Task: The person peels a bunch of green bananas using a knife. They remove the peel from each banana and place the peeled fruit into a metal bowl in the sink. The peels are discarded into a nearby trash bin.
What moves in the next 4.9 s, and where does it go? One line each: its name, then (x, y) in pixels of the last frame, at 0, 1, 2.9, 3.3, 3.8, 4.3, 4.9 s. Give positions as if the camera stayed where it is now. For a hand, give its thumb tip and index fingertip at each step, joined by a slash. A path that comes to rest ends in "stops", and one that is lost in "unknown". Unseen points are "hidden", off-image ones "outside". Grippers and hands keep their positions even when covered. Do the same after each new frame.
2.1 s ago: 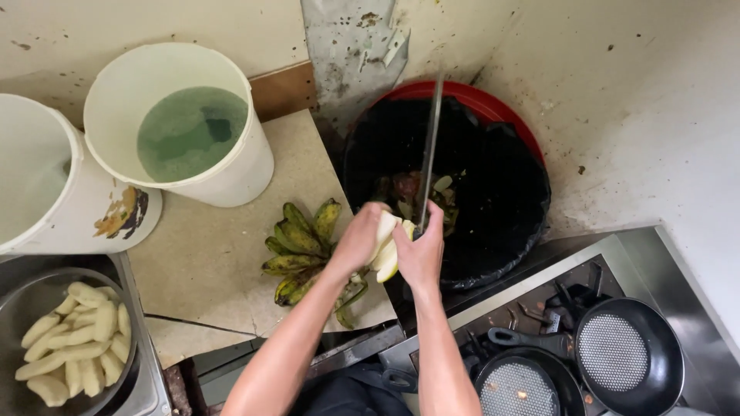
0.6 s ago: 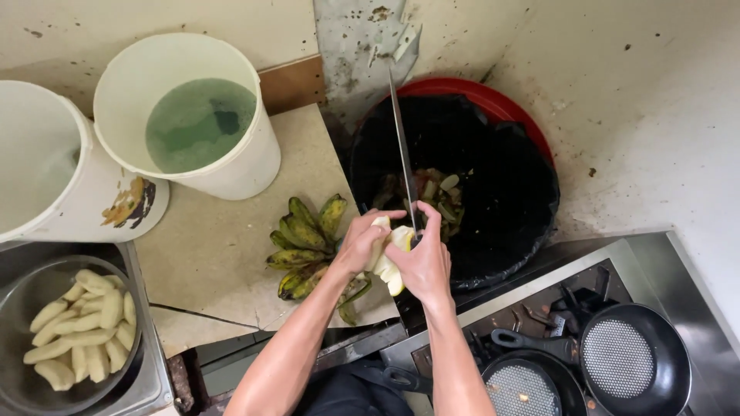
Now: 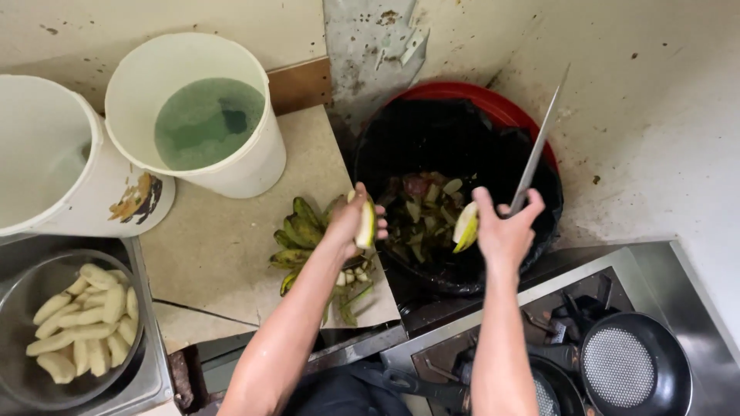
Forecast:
large kitchen knife: (536, 150) (480, 155) (448, 240) (415, 267) (379, 295) (375, 300) (346, 326)
bunch of green bananas: (314, 252) (314, 252) (314, 252) (314, 252) (322, 270) (320, 258) (297, 268)
single banana: (363, 220) (400, 240) (14, 311) (52, 295) stops
left hand: (363, 184)/(365, 197) (410, 247)/(419, 227) outside (296, 291)/(300, 279) (305, 251)/(313, 214) (315, 285)/(320, 262) (285, 272)/(280, 252)
right hand: (476, 192)/(526, 190) (421, 233)/(448, 203) (417, 284)/(433, 274) (409, 326)/(419, 313) (392, 355)/(395, 343) (391, 361)/(396, 344) (379, 382)/(378, 367)

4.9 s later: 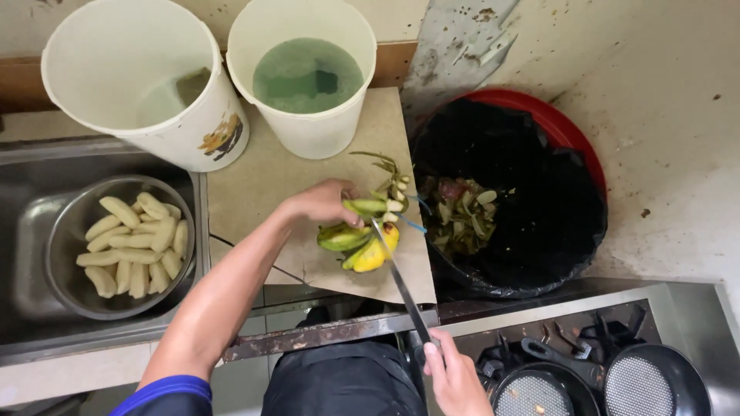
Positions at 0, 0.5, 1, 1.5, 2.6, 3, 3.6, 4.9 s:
large kitchen knife: (402, 289) (435, 290) (447, 287) (427, 253) (380, 236) (382, 226) (399, 238) (576, 217)
bunch of green bananas: (368, 225) (384, 236) (389, 245) (405, 246) (352, 215) stops
single banana: (363, 207) (375, 224) (378, 238) (392, 247) (336, 210) (342, 214) (392, 203) (527, 230)
left hand: (359, 225)/(354, 208) (378, 246)/(373, 218) (379, 256)/(375, 232) (393, 264)/(390, 236) (343, 215)/(335, 199) (348, 221)/(343, 201) (385, 209)/(390, 180) (528, 218)/(514, 211)
right hand: (431, 345)/(425, 334) (460, 338)/(450, 334) (469, 317)/(482, 334) (458, 284)/(458, 298) (397, 275)/(400, 263) (405, 263)/(401, 255) (403, 252)/(396, 253) (547, 277)/(566, 255)

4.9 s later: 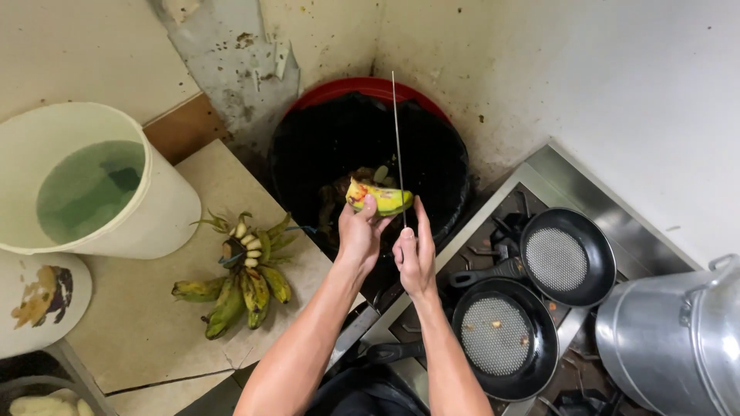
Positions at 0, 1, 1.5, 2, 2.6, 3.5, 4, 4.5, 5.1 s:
large kitchen knife: (400, 168) (394, 131) (370, 163) (356, 193) (361, 193) (355, 171) (357, 167) (364, 156) (346, 188)
single banana: (379, 199) (356, 228) (344, 213) (347, 216) (349, 221) (348, 221) (344, 214) (343, 210) (316, 201)
left hand: (368, 191)/(364, 189) (358, 214)/(364, 214) (333, 194)/(343, 198) (337, 194)/(354, 201) (340, 203)/(349, 208) (359, 223)/(352, 205) (364, 231)/(346, 200) (362, 225)/(340, 190) (309, 196)/(315, 183)
right hand: (409, 229)/(417, 200) (404, 170)/(415, 169) (396, 212)/(379, 208) (385, 254)/(369, 237) (386, 245)/(367, 236) (383, 228)/(360, 218) (384, 225)/(357, 219) (386, 223)/(372, 274) (379, 254)/(365, 239)

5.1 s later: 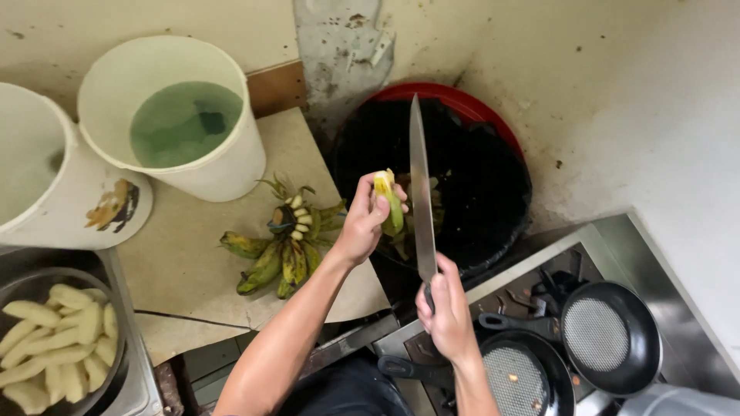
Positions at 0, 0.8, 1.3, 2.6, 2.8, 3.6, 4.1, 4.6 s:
large kitchen knife: (422, 199) (404, 261) (401, 260) (391, 268) (387, 266) (442, 234) (433, 175) (437, 178)
single banana: (388, 202) (371, 186) (370, 179) (357, 183) (355, 183) (374, 199) (402, 229) (405, 245)
left hand: (385, 196)/(391, 184) (365, 174)/(378, 164) (381, 189)/(367, 162) (359, 170)/(360, 159) (360, 169)/(356, 162) (379, 194)/(368, 175) (409, 235)/(403, 204) (403, 249)/(423, 220)
right hand: (436, 276)/(422, 255) (434, 321)/(421, 303) (419, 321)/(410, 299) (421, 334)/(410, 311) (412, 332)/(404, 311) (412, 303)/(439, 284) (415, 243)/(434, 219) (414, 243)/(440, 211)

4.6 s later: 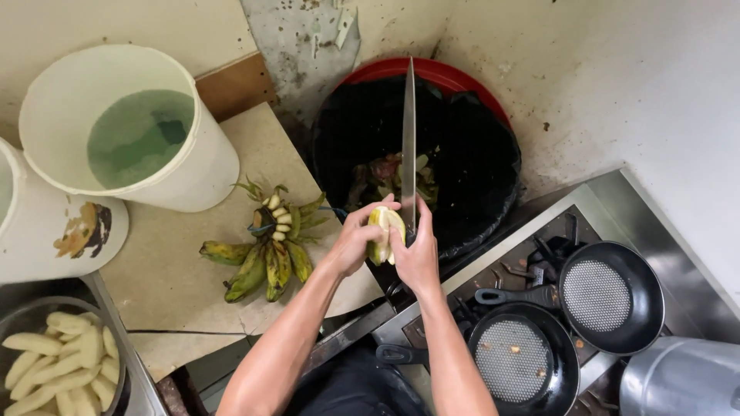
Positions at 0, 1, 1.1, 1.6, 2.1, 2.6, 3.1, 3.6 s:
large kitchen knife: (409, 159) (428, 155) (419, 156) (420, 137) (411, 152) (419, 149) (437, 127) (447, 129)
single banana: (384, 233) (378, 218) (370, 217) (371, 219) (364, 214) (373, 222) stops
banana peel: hidden (394, 219) (386, 222) (392, 211) (387, 213) (394, 214) (404, 183) hidden
left hand: (381, 238)/(401, 205) (363, 198)/(367, 195) (365, 203)/(369, 204) (386, 207)/(376, 208) (366, 187)/(368, 201) (381, 201)/(374, 211) (384, 203)/(385, 213) (374, 220)/(373, 203)
right hand: (393, 230)/(417, 193) (379, 221)/(408, 201) (378, 224)/(408, 201) (381, 214)/(414, 186) (373, 225)/(402, 192) (382, 224)/(418, 190) (398, 197)/(426, 164) (417, 178)/(443, 161)

